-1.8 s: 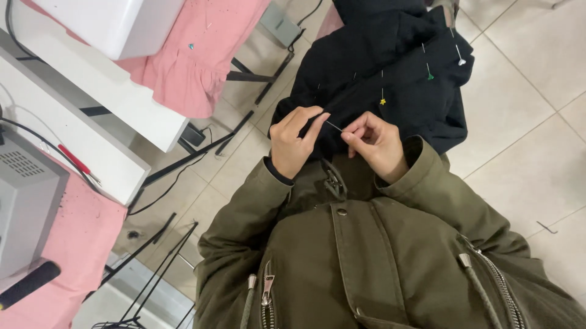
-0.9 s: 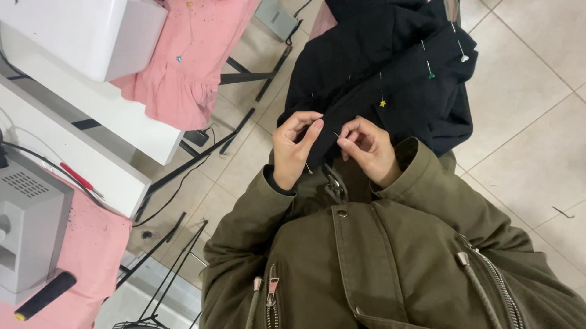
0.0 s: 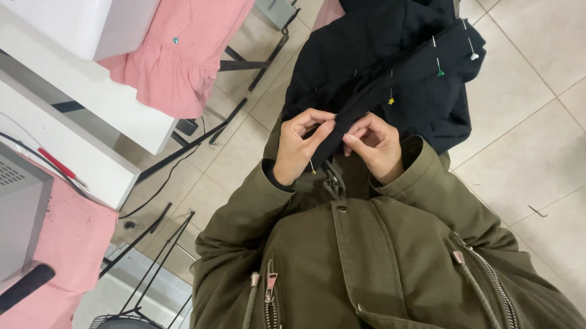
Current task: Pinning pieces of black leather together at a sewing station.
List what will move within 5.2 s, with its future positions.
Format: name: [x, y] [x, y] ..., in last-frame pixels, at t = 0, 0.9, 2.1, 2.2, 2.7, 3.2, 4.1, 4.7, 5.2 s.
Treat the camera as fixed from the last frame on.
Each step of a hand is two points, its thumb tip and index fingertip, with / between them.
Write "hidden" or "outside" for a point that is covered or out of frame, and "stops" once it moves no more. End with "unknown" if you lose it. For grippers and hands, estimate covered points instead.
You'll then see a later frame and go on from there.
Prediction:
black garment: [383, 78] [360, 75] [362, 76] [362, 74] [369, 74] [358, 61] [356, 57] [362, 98] [370, 78]
teal star-headed pin: [345, 136] hidden hidden hidden [322, 152] stops
blue-headed pin: [179, 37] [179, 37] [179, 37] [179, 37] [179, 37] [175, 39] [169, 45] [226, 60] [345, 118]
left hand: [332, 124]/[335, 120] [354, 105]/[332, 75] [355, 91]/[333, 63] [357, 89]/[330, 69] [339, 78]/[336, 71] [329, 79]/[326, 68] [330, 76]/[320, 50] [332, 89]/[327, 75] [345, 99]/[338, 94]
right hand: [348, 137]/[352, 135] [387, 98]/[385, 60] [372, 80]/[368, 67] [374, 80]/[369, 66] [369, 66]/[364, 49] [196, 46]/[181, 31] [175, 49]/[166, 41] [237, 62]/[240, 52] [358, 124]/[364, 126]

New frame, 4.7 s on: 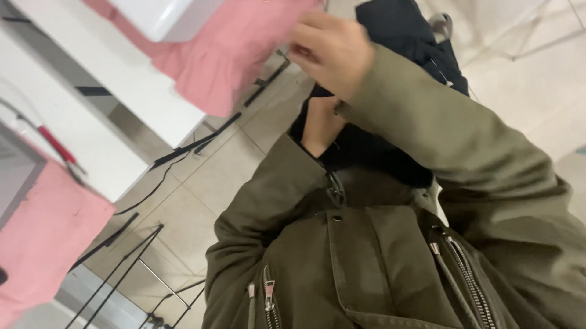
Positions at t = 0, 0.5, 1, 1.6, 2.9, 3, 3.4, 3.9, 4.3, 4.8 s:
black garment: [385, 114] [400, 96] [403, 96] [405, 97] [403, 100] [403, 100] [402, 100] [399, 100] [404, 96] [403, 92]
blue-headed pin: [283, 54] [377, 123] [391, 128] [393, 127] [402, 130] [403, 129] [402, 131] [403, 128] [393, 138] [393, 138]
left hand: [359, 102]/[355, 89] [374, 111]/[368, 105] [379, 121]/[373, 116] [371, 115]/[372, 111] [372, 118]/[375, 114] [371, 117]/[374, 113] [370, 119]/[372, 116] [368, 118]/[370, 114] [369, 115]/[372, 111] [393, 118]/[385, 92]
right hand: [293, 57]/[300, 49] [378, 137]/[383, 139] [374, 140]/[383, 143] [376, 140]/[375, 137] [377, 140]/[376, 134] [376, 140]/[376, 133] [375, 139]/[374, 136] [375, 139]/[373, 135] [383, 139]/[385, 136] [385, 129]/[381, 130]

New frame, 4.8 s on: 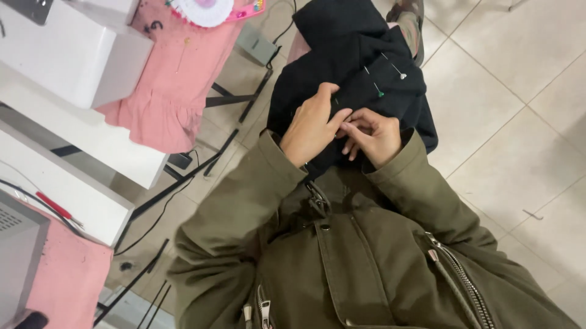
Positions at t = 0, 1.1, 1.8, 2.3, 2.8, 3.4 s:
black garment: [353, 80] [340, 92] stops
yellow star-headed pin: [347, 116] [336, 105] [341, 121] [335, 125] [342, 126] [345, 128]
left hand: [349, 111]/[334, 86] [323, 119]/[319, 113] [336, 124]/[333, 116] [339, 130]/[337, 120] [325, 122]/[326, 118] [328, 127]/[334, 124]
right hand: [346, 123]/[343, 124] [349, 110]/[348, 103] [349, 125]/[350, 121] stops

